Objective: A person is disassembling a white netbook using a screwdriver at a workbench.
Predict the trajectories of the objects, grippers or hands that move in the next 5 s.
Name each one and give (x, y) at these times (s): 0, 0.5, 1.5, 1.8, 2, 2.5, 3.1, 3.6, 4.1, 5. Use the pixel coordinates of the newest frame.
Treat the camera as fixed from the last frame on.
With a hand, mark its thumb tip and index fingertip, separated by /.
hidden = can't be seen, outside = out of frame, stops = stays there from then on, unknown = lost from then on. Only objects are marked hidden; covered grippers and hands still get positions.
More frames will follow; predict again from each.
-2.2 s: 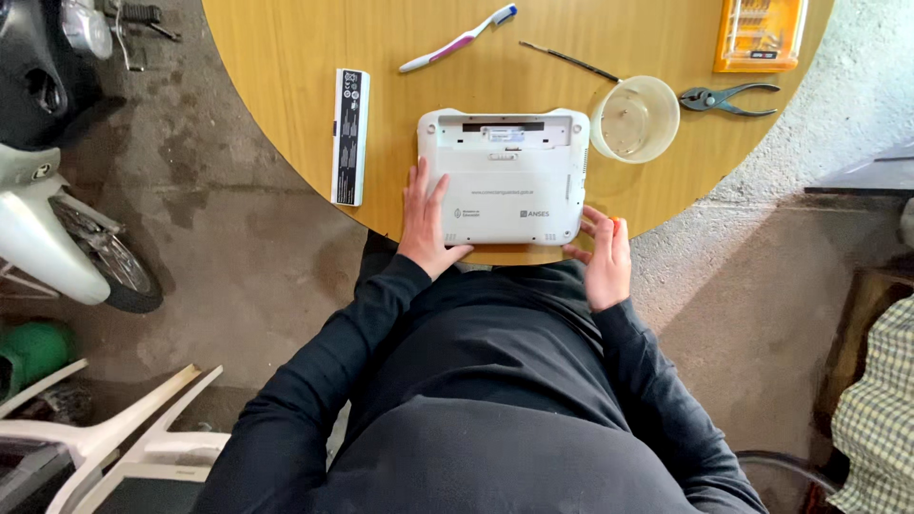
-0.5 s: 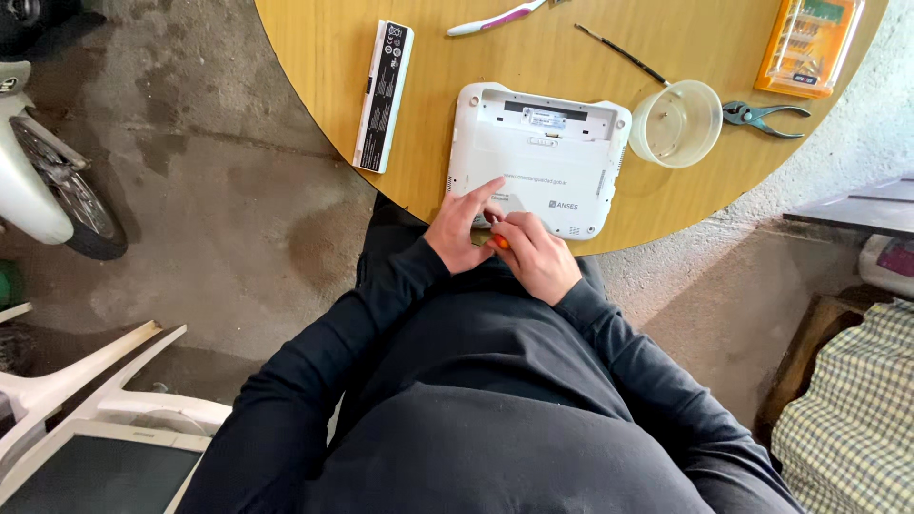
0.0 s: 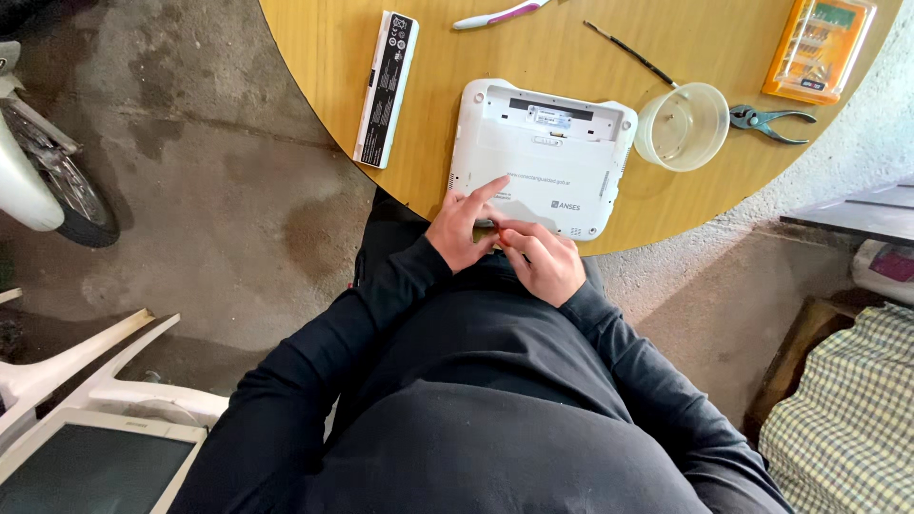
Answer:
left hand: (499, 238)/(508, 178) (501, 242)/(514, 183) (512, 234)/(520, 180) (503, 233)/(524, 180) (514, 231)/(528, 184) (516, 248)/(527, 181) (508, 237)/(526, 187) (508, 238)/(525, 188) (505, 235)/(522, 183) (503, 231)/(513, 185)
right hand: (502, 243)/(501, 236) (493, 235)/(485, 225) (500, 241)/(498, 226) (500, 242)/(503, 229) (503, 243)/(498, 230) (502, 244)/(501, 225) (498, 245)/(503, 237) (494, 248)/(500, 237) (497, 243)/(498, 235) (511, 238)/(497, 227)

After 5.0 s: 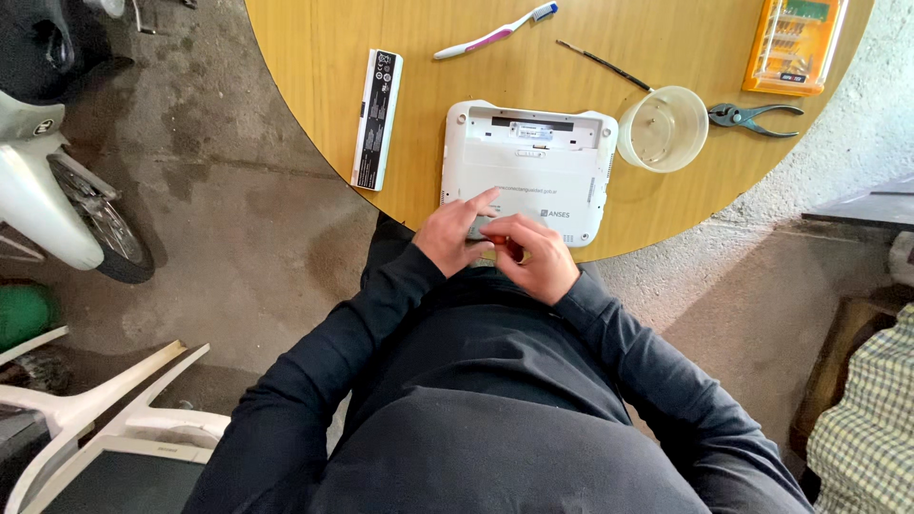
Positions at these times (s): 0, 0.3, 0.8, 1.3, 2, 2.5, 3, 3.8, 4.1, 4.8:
orange-handled screwdriver: (498, 240) (502, 238) (509, 233) (534, 224) (573, 233) (597, 219) (593, 206) (476, 227) (472, 222) (461, 223)
left hand: (493, 240)/(495, 194) (483, 240)/(494, 195) (487, 237)/(494, 191) (489, 217)/(492, 180) (634, 140)/(635, 116) (433, 196)/(425, 185) (445, 210)/(438, 194) (460, 237)/(460, 199) (463, 230)/(462, 196) (460, 227)/(460, 197)
right hand: (495, 244)/(480, 234) (494, 245)/(485, 229) (501, 237)/(492, 222) (520, 229)/(520, 212) (555, 240)/(554, 224) (596, 206)/(591, 201) (594, 194)/(592, 188) (458, 233)/(475, 214) (454, 230)/(477, 216) (460, 228)/(469, 222)

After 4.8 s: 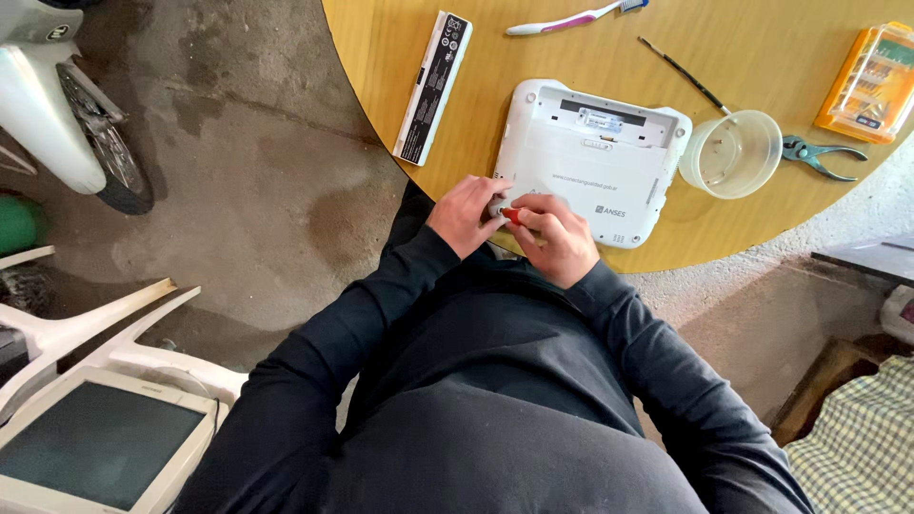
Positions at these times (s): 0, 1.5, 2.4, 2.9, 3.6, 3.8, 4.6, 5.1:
left hand: (500, 217)/(510, 187) (503, 230)/(513, 170) (502, 222)/(521, 180) (519, 220)/(524, 180) (506, 220)/(521, 183) (516, 219)/(523, 182) (509, 224)/(523, 179) (514, 229)/(523, 177)
right hand: (510, 221)/(522, 216) (502, 224)/(499, 205) (499, 226)/(502, 222) (508, 226)/(506, 220) (523, 228)/(508, 215) (513, 222)/(514, 217) stops

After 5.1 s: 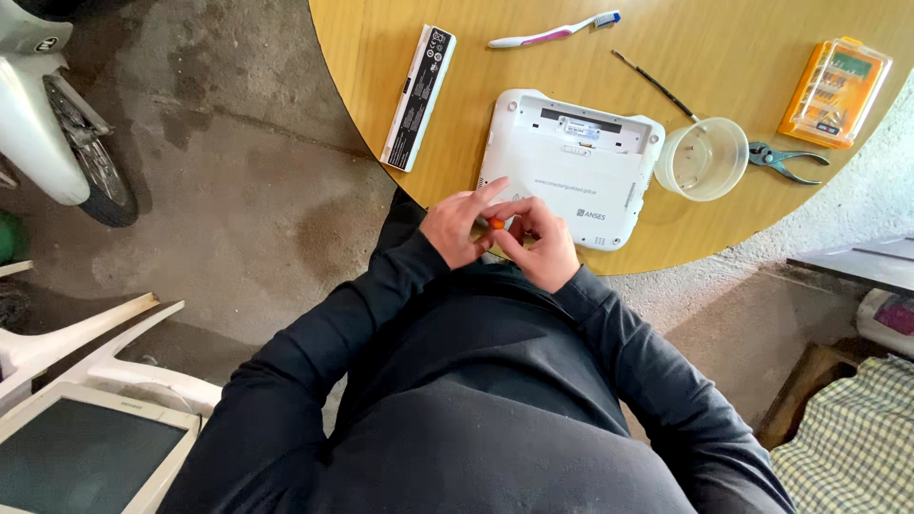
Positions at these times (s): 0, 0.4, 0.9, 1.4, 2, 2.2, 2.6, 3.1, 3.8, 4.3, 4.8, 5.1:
white netbook: (568, 170) (568, 170) (568, 170) (568, 170) (568, 170) (568, 170) (568, 170) (568, 170) (568, 170) (569, 172) (550, 168) (547, 173)
orange-handled screwdriver: (496, 223) (499, 227) (502, 225) (511, 220) (546, 214) (522, 225) (524, 226) (649, 199) (695, 227) (655, 241) (634, 238) (630, 243)
left hand: (499, 231)/(506, 180) (503, 224)/(501, 172) (503, 224)/(496, 170) (487, 223)/(490, 171) (491, 213)/(489, 171) (500, 208)/(494, 171) (509, 211)/(509, 182) (522, 220)/(526, 199) (461, 189)/(473, 167) (479, 188)/(476, 157) (469, 182)/(461, 143) (467, 188)/(458, 150)
right hand: (490, 232)/(498, 211) (488, 233)/(486, 221) (486, 231)/(486, 213) (498, 221)/(499, 210) (533, 208)/(535, 209) (505, 223)/(510, 209) (521, 220)/(523, 217) (635, 194)/(638, 189) (689, 214)/(690, 217) (636, 232)/(635, 225) (612, 232)/(612, 223) (604, 238)/(609, 232)

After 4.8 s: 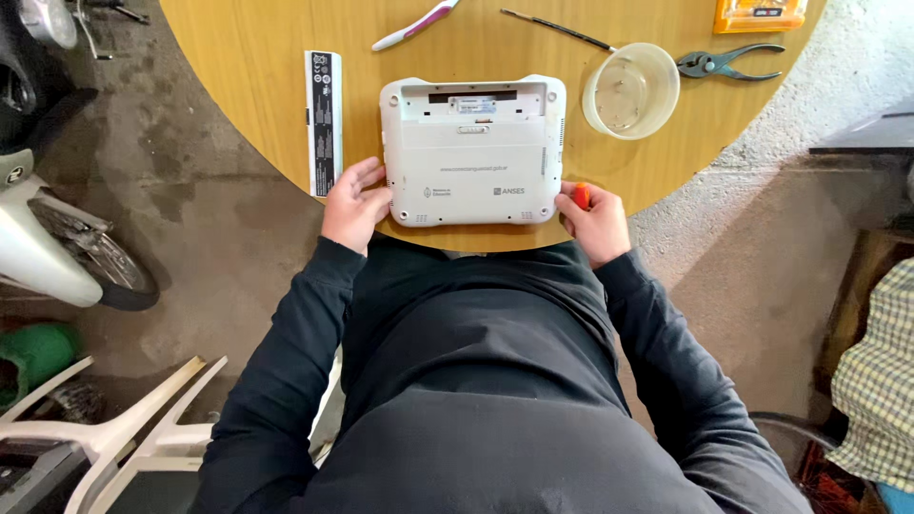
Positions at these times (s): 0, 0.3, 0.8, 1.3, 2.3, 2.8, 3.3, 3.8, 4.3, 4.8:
orange-handled screwdriver: (580, 197) (581, 202) (600, 172) (561, 133) (553, 128) (547, 134) (522, 131) (471, 125) (463, 129) (461, 132)
left hand: (394, 194)/(377, 157) (396, 199)/(378, 163) (426, 175)/(408, 154) (509, 165)/(492, 100) (517, 171)/(492, 94) (518, 181)/(492, 96) (475, 157)/(422, 84) (452, 160)/(423, 79) (449, 157)/(427, 88) (447, 158)/(431, 97)
right hand: (556, 198)/(555, 188) (554, 205)/(558, 196) (594, 155)/(575, 177) (533, 132)/(564, 112) (529, 129)/(545, 122) (521, 131)/(534, 129) (495, 127)/(507, 116) (447, 128)/(456, 120) (438, 136)/(447, 128) (441, 138)/(449, 129)

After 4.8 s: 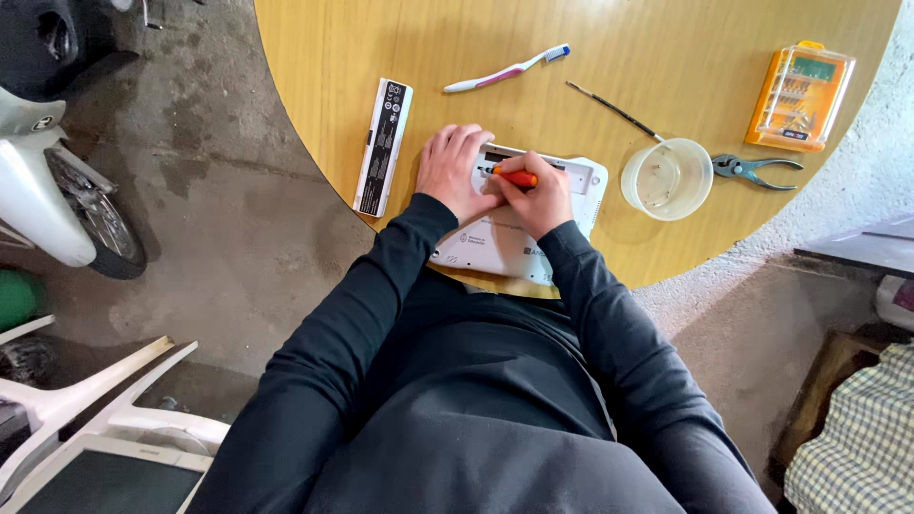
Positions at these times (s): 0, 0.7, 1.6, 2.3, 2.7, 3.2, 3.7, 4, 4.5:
white netbook: (513, 213) (516, 209) (556, 244) (545, 239) (552, 235) (542, 218) (501, 198) (507, 194) (509, 178)
orange-handled screwdriver: (516, 177) (608, 242) (607, 265) (600, 267) (620, 249) (661, 234) (610, 236) (588, 236) (571, 245)
left hand: (492, 196)/(491, 139) (467, 226)/(434, 197) (537, 353)/(533, 227) (515, 298)/(530, 219) (487, 294)/(489, 219) (398, 167)/(414, 151) (488, 111)/(489, 102) (516, 110)/(512, 101) (523, 34)/(514, 35)
right hand: (494, 178)/(505, 172) (587, 234)/(597, 248) (560, 282)/(584, 279) (538, 288)/(590, 280) (564, 273)/(609, 262) (611, 255)/(638, 245) (564, 251)/(605, 247) (542, 267)/(584, 210) (541, 269)/(573, 249)

